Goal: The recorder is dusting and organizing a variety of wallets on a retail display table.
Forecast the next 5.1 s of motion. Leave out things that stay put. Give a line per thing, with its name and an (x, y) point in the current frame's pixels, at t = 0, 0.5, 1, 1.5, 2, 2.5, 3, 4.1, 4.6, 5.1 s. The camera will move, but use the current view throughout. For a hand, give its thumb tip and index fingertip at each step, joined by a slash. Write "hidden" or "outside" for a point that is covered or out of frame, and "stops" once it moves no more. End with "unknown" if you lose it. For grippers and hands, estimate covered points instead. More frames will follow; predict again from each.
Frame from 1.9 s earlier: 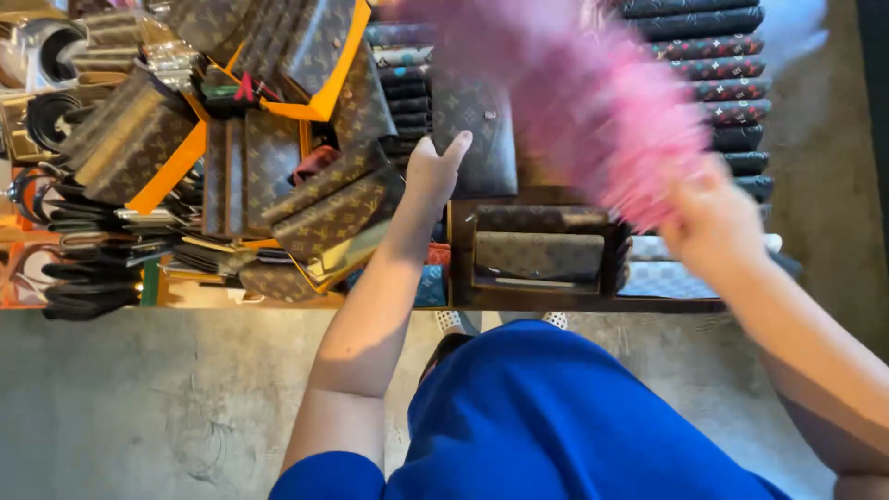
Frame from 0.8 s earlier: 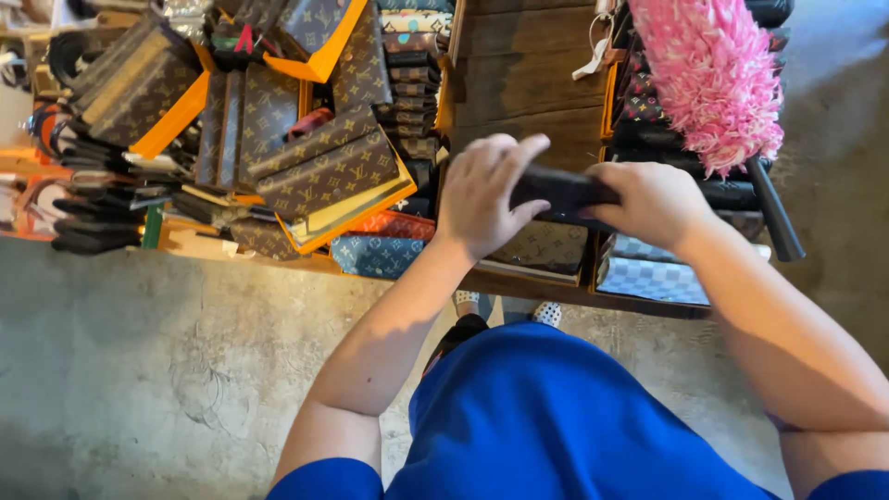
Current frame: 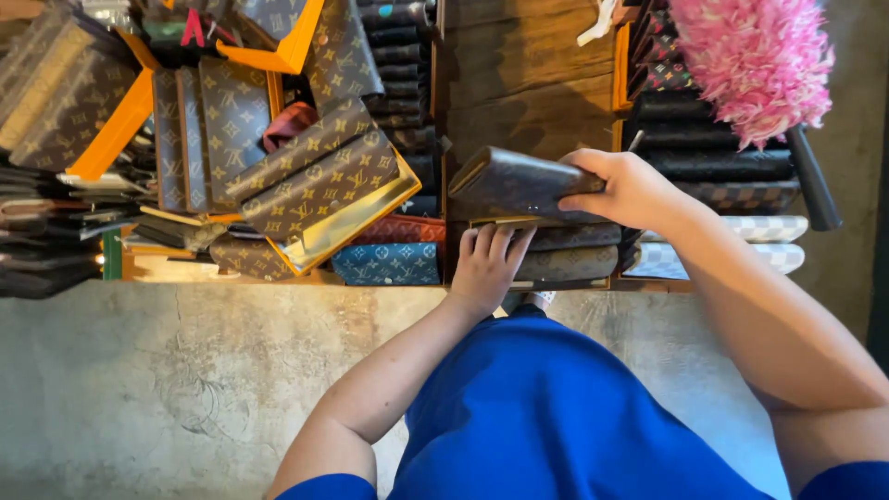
dark brown monogram wallet: (525, 187) (535, 210) (543, 221) (537, 221) (537, 218) (538, 218) (552, 235) (535, 226) (536, 213) (537, 207)
brown monogram wallet: (569, 236) (570, 270) (558, 254) (544, 249) (533, 239) (545, 248) (555, 258) (551, 247) (548, 243) (545, 239)
tan monogram wallet: (567, 264) (570, 292) (564, 282) (554, 280) (553, 275) (549, 278) (556, 285) (554, 274) (554, 272) (548, 265)
left hand: (517, 246)/(538, 225) (526, 256)/(536, 246) (511, 284)/(524, 234) (518, 283)/(492, 247) (519, 283)/(494, 245) (520, 288)/(485, 250) (513, 293)/(476, 237) (498, 283)/(475, 242) (516, 282)/(474, 236) (509, 271)/(467, 228)
right hand: (564, 210)/(559, 171) (553, 225)/(546, 195) (572, 240)/(569, 206) (565, 235)/(559, 207) (559, 282)/(549, 195) (553, 220)/(538, 195) (562, 235)/(547, 211) (570, 225)/(560, 205) (563, 215)/(556, 190) (573, 200)/(565, 190)

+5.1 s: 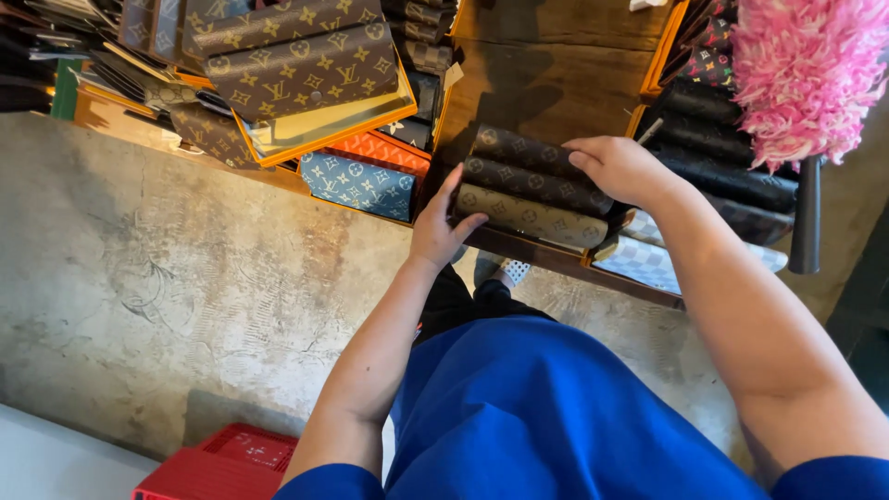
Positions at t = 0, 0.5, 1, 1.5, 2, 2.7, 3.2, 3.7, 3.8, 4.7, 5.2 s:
pink fluffy duster: (810, 90) (810, 90) (810, 90) outside outside outside outside outside outside outside outside
brown monogram wallet: (535, 187) (518, 180) stops
orange Louis Vuitton box: (331, 121) (331, 121) (331, 121) (331, 121) (331, 121) (331, 121) (331, 121) (331, 121) (331, 121) (331, 121) (309, 106)
brown monogram wallet with dark snap: (303, 72) (303, 72) (303, 72) (303, 72) (303, 72) (303, 72) (303, 72) (303, 72) (307, 65) outside outside
brown monogram wallet with pink snap: (288, 25) (288, 25) (288, 25) (288, 25) (288, 25) (288, 25) (288, 25) (288, 25) (292, 15) outside outside
left hand: (491, 219)/(460, 165) (493, 218)/(454, 153) (476, 233)/(452, 187) (253, 96)/(230, 59) outside outside outside (256, 50)/outside (265, 111)/outside outside (260, 152)/(217, 119)
right hand: (573, 158)/(568, 149) (538, 207)/(562, 129) (537, 228)/(558, 130) (783, 77)/(777, 57) outside outside unknown

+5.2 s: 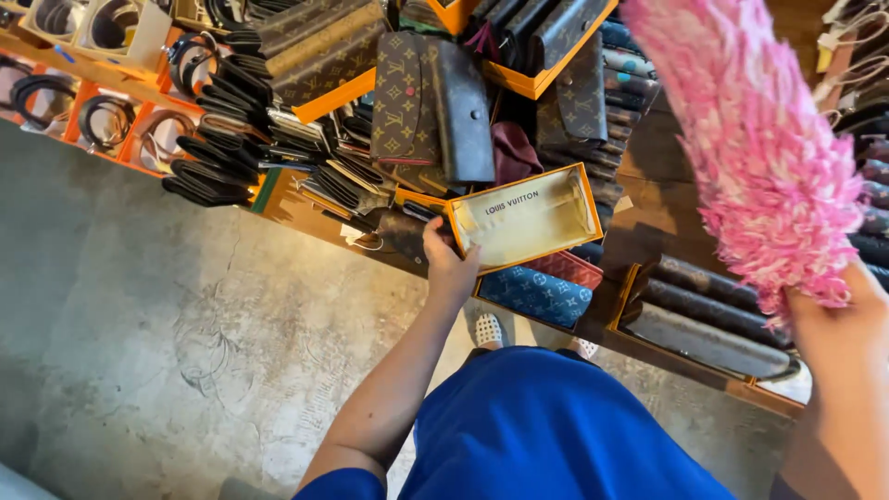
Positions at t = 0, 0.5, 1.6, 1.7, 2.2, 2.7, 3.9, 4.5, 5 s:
pink fluffy duster: (750, 146) (554, 278) (460, 438) (503, 256) (815, 201) outside outside stops
orange Louis Vuitton box: (524, 218) (409, 268) (368, 391) (416, 420) (433, 311) (697, 169) (683, 195) (680, 192) (689, 197)
left hand: (471, 251)/(436, 221) (385, 306)/(356, 281) (405, 417)/(414, 401) (439, 427)/(456, 386) (398, 368)/(390, 349) (588, 196)/(588, 179) (601, 193)/(600, 180) (597, 188)/(593, 175) (603, 193)/(602, 181)
right hand: (794, 277)/(807, 253) (646, 334)/(634, 288) (571, 381)/(553, 353) (577, 347)/(563, 309) (795, 248)/(795, 220) outside outside/(878, 285) outside/(885, 281) outside/(879, 280)

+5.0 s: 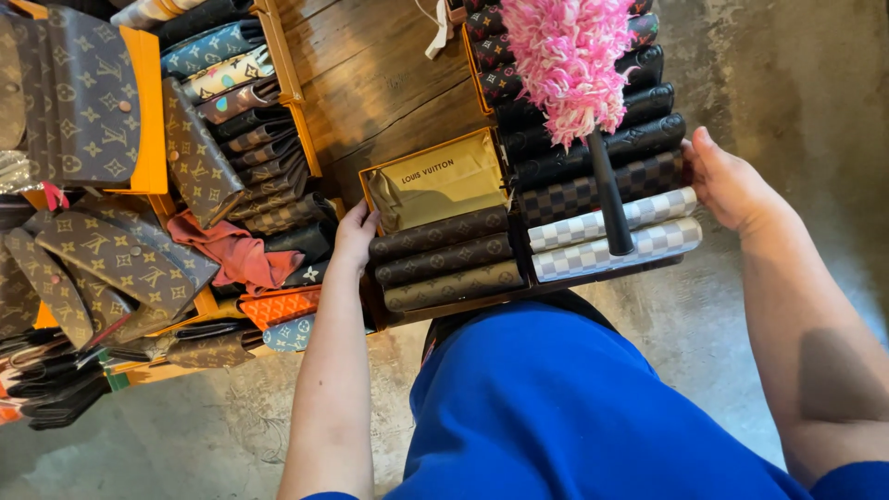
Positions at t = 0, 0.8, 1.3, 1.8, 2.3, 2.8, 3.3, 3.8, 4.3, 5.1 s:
left hand: (375, 215)/(374, 198) (373, 212)/(372, 199) (341, 230)/(360, 219) (351, 283)/(389, 266) (349, 285)/(380, 266) (354, 289)/(373, 266) (445, 325)/(443, 318) (542, 272)/(531, 273) (551, 268)/(535, 266) (300, 357)/(281, 334)
right hand: (702, 133)/(663, 146) (693, 137)/(650, 152) (736, 155)/(662, 148) (707, 197)/(655, 184) (699, 188)/(654, 172) (681, 235)/(674, 205) (643, 248)/(660, 202) (667, 162)/(657, 135) (681, 148)/(664, 128) unknown

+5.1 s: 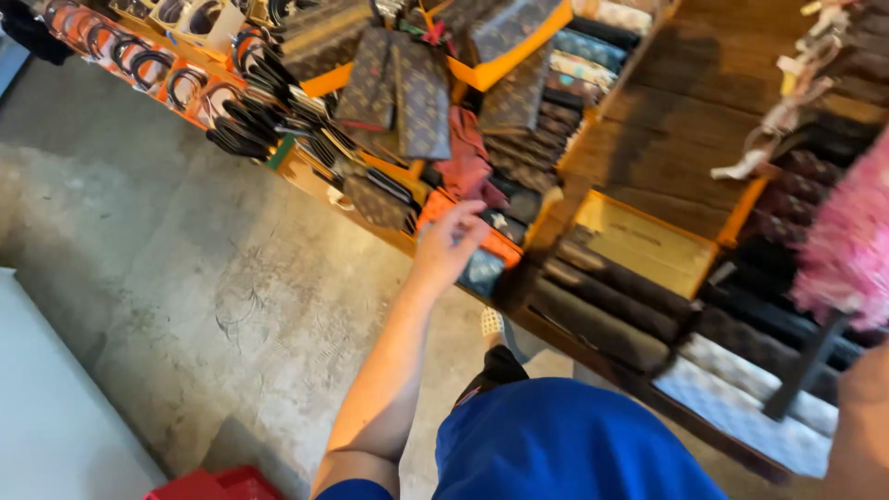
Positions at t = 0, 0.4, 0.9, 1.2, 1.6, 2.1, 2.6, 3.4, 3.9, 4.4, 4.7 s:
pink fluffy duster: (847, 250) (834, 225) (662, 214) (573, 209) (694, 207) outside outside outside outside outside outside
brown monogram wallet with dark snap: (422, 97) (413, 108) (418, 130) (530, 126) (576, 141) (607, 158) (641, 209) (640, 205) (631, 198) stops
brown monogram wallet with orange snap: (515, 92) (515, 92) (515, 92) (515, 92) (515, 92) (515, 92) (515, 92) (515, 92) (515, 92) (507, 85) (489, 84)
left hand: (484, 238)/(482, 216) (424, 155)/(389, 131) (411, 167)/(410, 162) (488, 204)/(499, 190) (531, 207)/(539, 183) (537, 216)/(538, 175) (595, 207)/(621, 185) (586, 249)/(579, 245) (554, 187)/(555, 172) (507, 102)/(477, 104) (485, 98)/(470, 122)

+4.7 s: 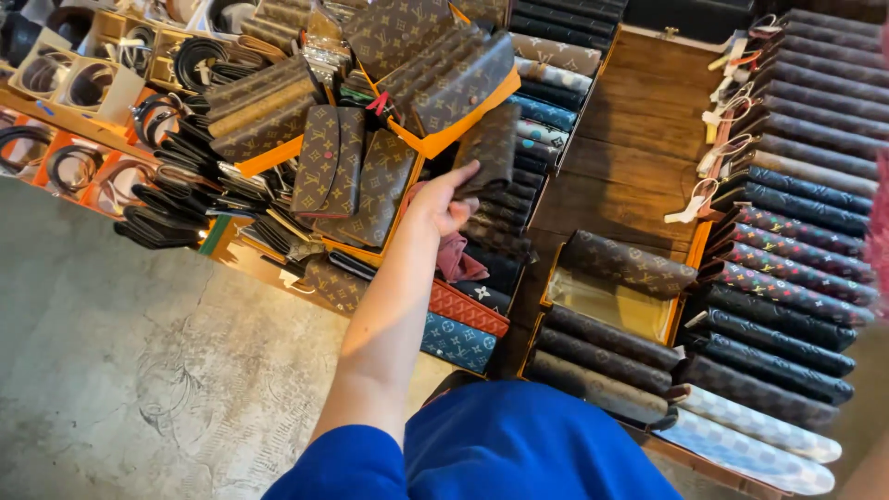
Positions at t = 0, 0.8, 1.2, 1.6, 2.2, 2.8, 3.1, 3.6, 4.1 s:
pink fluffy duster: (825, 184) (725, 132) (572, 143) (692, 57) (795, 144) outside stops
brown monogram wallet with orange snap: (486, 149) (483, 208) (392, 225) (370, 247) (526, 185) (621, 252) (608, 251) stops
left hand: (488, 165)/(464, 184) (485, 280)/(466, 251) (397, 292)/(390, 273) (370, 290)/(355, 283) (521, 261)/(504, 226) (590, 284)/(576, 286) (589, 284)/(570, 295) (589, 273)/(562, 286) (594, 272)/(572, 283)

